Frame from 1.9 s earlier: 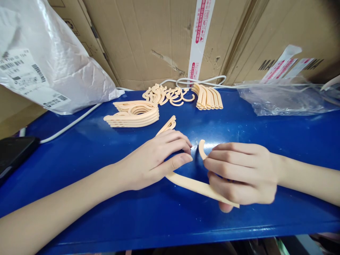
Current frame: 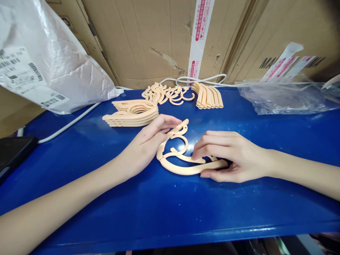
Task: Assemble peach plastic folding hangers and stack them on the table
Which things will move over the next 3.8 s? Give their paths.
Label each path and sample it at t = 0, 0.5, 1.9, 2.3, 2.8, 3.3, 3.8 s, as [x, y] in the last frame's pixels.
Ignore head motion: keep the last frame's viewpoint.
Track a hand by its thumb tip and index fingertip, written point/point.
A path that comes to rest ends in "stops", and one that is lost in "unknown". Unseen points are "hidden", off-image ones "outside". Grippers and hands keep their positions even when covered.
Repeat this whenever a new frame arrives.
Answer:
peach plastic folding hanger: [181, 156] [183, 149] [190, 153] [193, 152] [195, 150] [193, 153] [192, 155]
left hand: [175, 133]/[182, 125] [172, 135]/[183, 126] [171, 143]/[186, 136] [173, 148]/[184, 136] [180, 158]/[190, 138] [191, 169]/[190, 139] [191, 172]/[192, 141]
right hand: [203, 175]/[196, 164] [207, 162]/[195, 163] [207, 142]/[195, 142] [204, 137]/[197, 136] [200, 152]/[193, 140] [200, 172]/[187, 146] [200, 176]/[185, 146]

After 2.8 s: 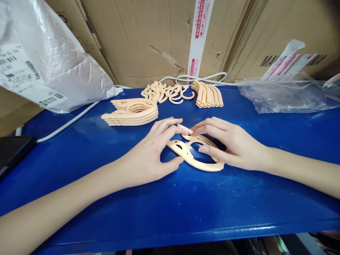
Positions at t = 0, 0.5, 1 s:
left hand: [180, 157]/[190, 137] [191, 168]/[190, 138] [191, 171]/[192, 140]
right hand: [200, 151]/[193, 139] [200, 171]/[186, 145] [199, 175]/[185, 145]

